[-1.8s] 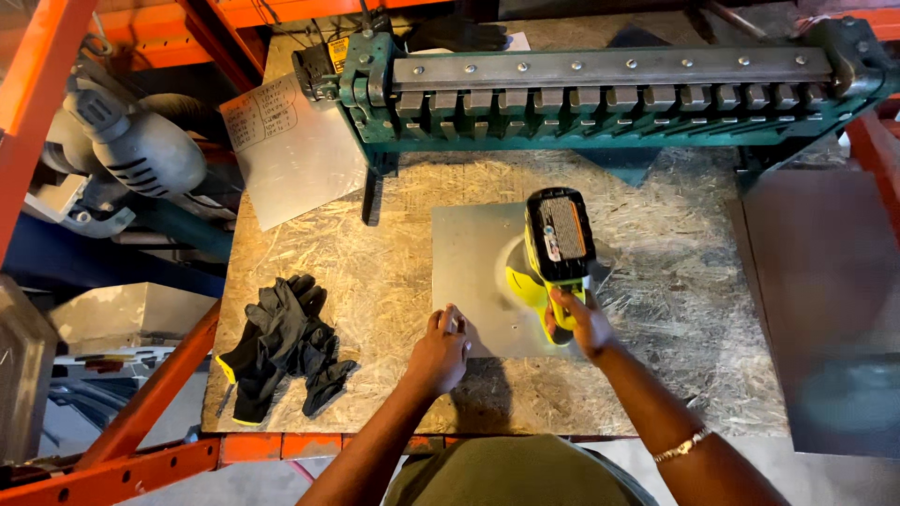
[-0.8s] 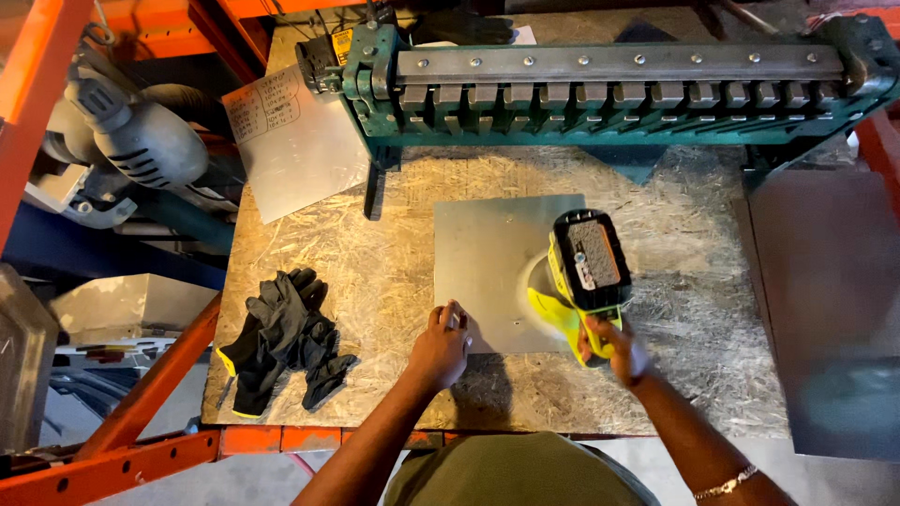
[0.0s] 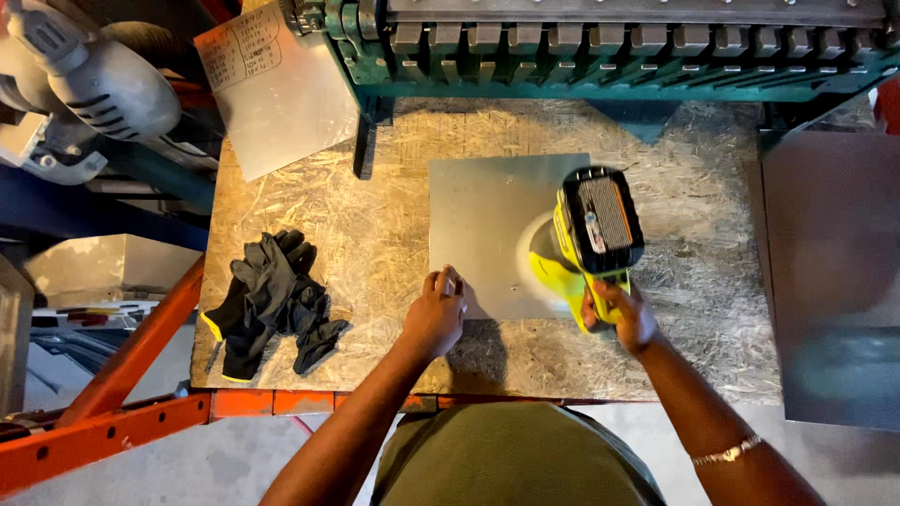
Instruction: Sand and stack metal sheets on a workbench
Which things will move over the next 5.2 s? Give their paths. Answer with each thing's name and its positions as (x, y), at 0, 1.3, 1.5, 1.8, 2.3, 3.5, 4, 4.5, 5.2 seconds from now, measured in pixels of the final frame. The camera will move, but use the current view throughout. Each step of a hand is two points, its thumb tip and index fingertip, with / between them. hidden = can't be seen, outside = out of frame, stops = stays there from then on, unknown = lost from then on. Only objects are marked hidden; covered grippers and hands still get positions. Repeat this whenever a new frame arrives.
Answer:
yellow-green cordless sander with black battery: (588, 247) (591, 289) (607, 280) (603, 292) (601, 280) (581, 242) (594, 201) (592, 177) (606, 174)
left hand: (461, 309)/(458, 285) (457, 312)/(456, 285) (462, 316)/(457, 287) (462, 316)/(457, 286) (467, 318)/(458, 283) (497, 312)/(482, 266) (497, 318)/(483, 271) stops
right hand: (594, 285)/(590, 303) (593, 336)/(587, 341) (604, 319)/(594, 334) (603, 333)/(595, 348) (593, 321)/(596, 322) (566, 292)/(583, 295) (568, 252)/(581, 265) (569, 227)/(578, 236) (582, 222)/(592, 233)

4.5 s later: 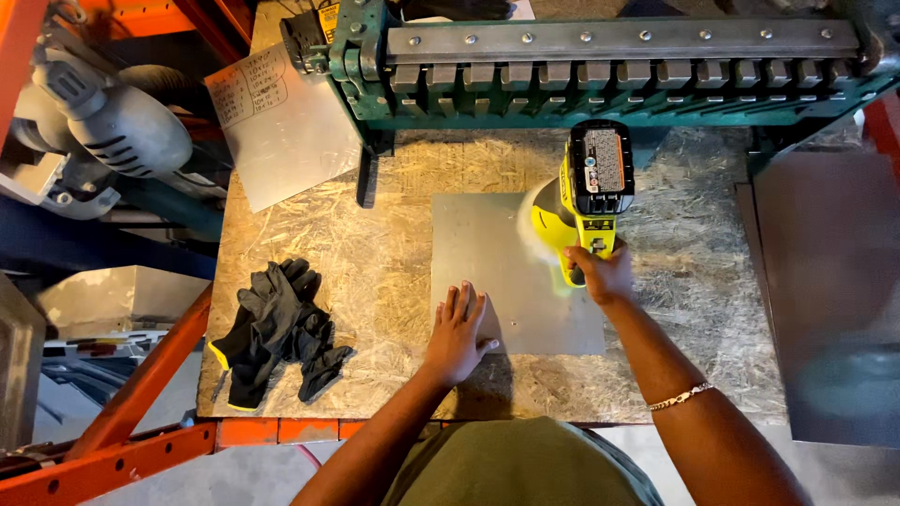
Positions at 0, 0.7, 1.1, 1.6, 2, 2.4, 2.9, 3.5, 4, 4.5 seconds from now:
yellow-green cordless sander with black battery: (586, 201) (599, 197) (597, 243) (593, 289) (595, 304) (594, 330) (603, 285) (584, 217) (586, 192) (572, 235)
right hand: (565, 249)/(575, 257) (578, 243)/(588, 254) (587, 292)/(592, 304) (589, 353)/(593, 357) (589, 374)/(594, 369) (591, 402)/(592, 404) (596, 341)/(599, 345) (564, 266)/(572, 279) (560, 244)/(574, 257) (556, 291)/(567, 302)

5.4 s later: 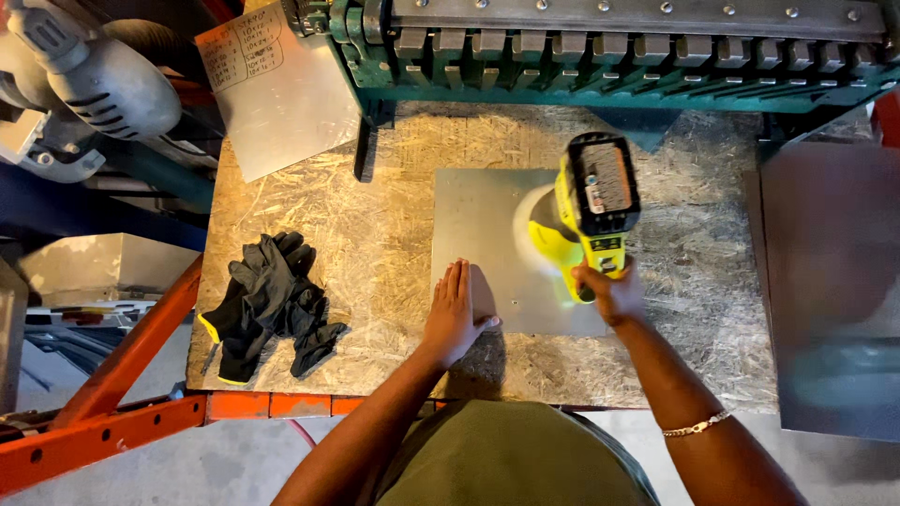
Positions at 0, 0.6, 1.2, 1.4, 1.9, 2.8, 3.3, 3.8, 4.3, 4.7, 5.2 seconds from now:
yellow-green cordless sander with black battery: (586, 215) (583, 228) (513, 222) (507, 220) (515, 217) (466, 202) (465, 162) (464, 157) (470, 157) (456, 155) (469, 154)
left hand: (498, 322)/(466, 263) (498, 323)/(468, 267) (496, 325)/(448, 258) (497, 325)/(449, 256) (530, 271)/(514, 261) (477, 253)/(467, 247) (480, 211)/(473, 215) (477, 205)/(471, 213) (482, 206)/(476, 210) (469, 201)/(464, 206) (481, 201)/(477, 204)
right hand: (570, 274)/(584, 279) (570, 285)/(575, 291) (511, 280)/(524, 282) (498, 279)/(509, 277) (489, 275)/(508, 269) (551, 295)/(553, 252) stops

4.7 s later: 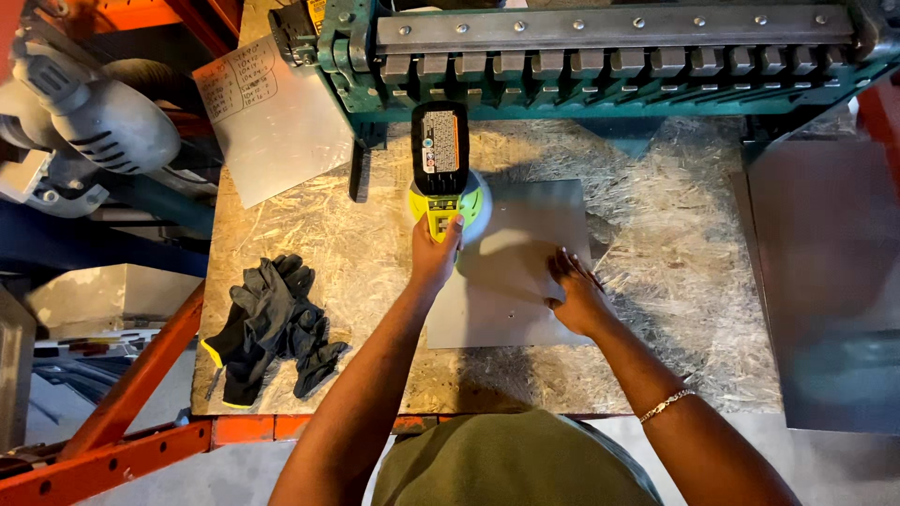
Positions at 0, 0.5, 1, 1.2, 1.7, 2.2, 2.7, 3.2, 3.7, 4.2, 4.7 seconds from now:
yellow-green cordless sander with black battery: (444, 171) (457, 170) (448, 183) (451, 206) (466, 223) (444, 206) (456, 235) (452, 223) (459, 269) (460, 253) (450, 278)
left hand: (459, 215)/(455, 220) (471, 215)/(467, 218) (466, 232)/(462, 239) (464, 257)/(460, 263) (482, 271)/(476, 278) (460, 252)/(454, 257) (439, 282)/(434, 286) (430, 261)/(428, 274) (430, 305)/(426, 314) (438, 290)/(433, 300) (422, 314)/(416, 326)

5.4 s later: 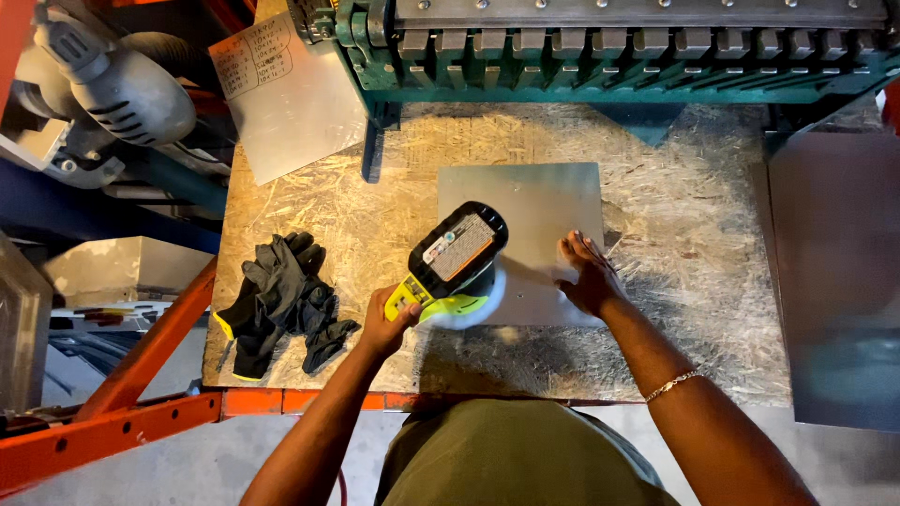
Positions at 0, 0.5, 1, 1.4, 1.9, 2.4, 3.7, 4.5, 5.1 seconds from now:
yellow-green cordless sander with black battery: (453, 267) (469, 284) (472, 219) (489, 229) (479, 202) (471, 212) (579, 206) (576, 210) (553, 235)
left hand: (423, 305)/(416, 318) (439, 324)/(428, 334) (453, 261)/(445, 274) (468, 270)/(460, 279) (460, 244)/(455, 254) (449, 254)/(444, 266) (573, 257)/(560, 262) (469, 307)/(456, 273) (470, 299)/(459, 263)
right hand: (556, 283)/(560, 241) (558, 285)/(561, 245) (556, 282)/(561, 240) (557, 283)/(564, 238) (558, 286)/(567, 235) (558, 285)/(568, 237) (545, 225)/(548, 255) (583, 233)/(563, 254) (568, 261)/(565, 281)

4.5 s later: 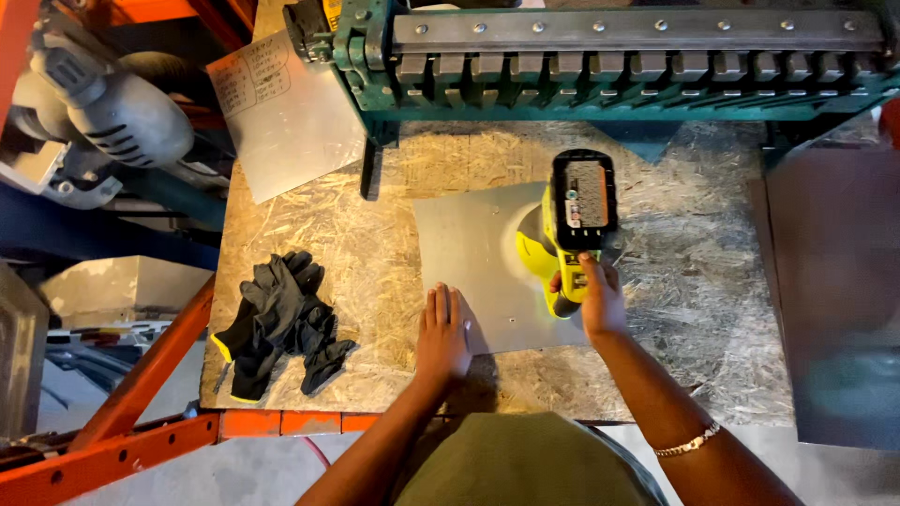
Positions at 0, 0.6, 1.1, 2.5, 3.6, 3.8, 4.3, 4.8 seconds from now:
yellow-green cordless sander with black battery: (574, 231) (551, 255) (562, 227) (592, 191) (596, 275) (606, 291) (597, 302) (606, 248)
left hand: (467, 326)/(454, 292) (468, 318)/(457, 282) (470, 316)/(459, 280) (468, 310)/(464, 273) (476, 306)/(468, 270) (477, 306)/(469, 269) (475, 307)/(469, 269) (476, 313)/(469, 277)
right hand: (581, 254)/(562, 274) (566, 282)/(564, 301) (575, 253)/(581, 259) (592, 211)/(582, 235) (606, 310)/(592, 328) (614, 326)/(600, 344) (603, 341)/(589, 357) (612, 276)/(595, 298)

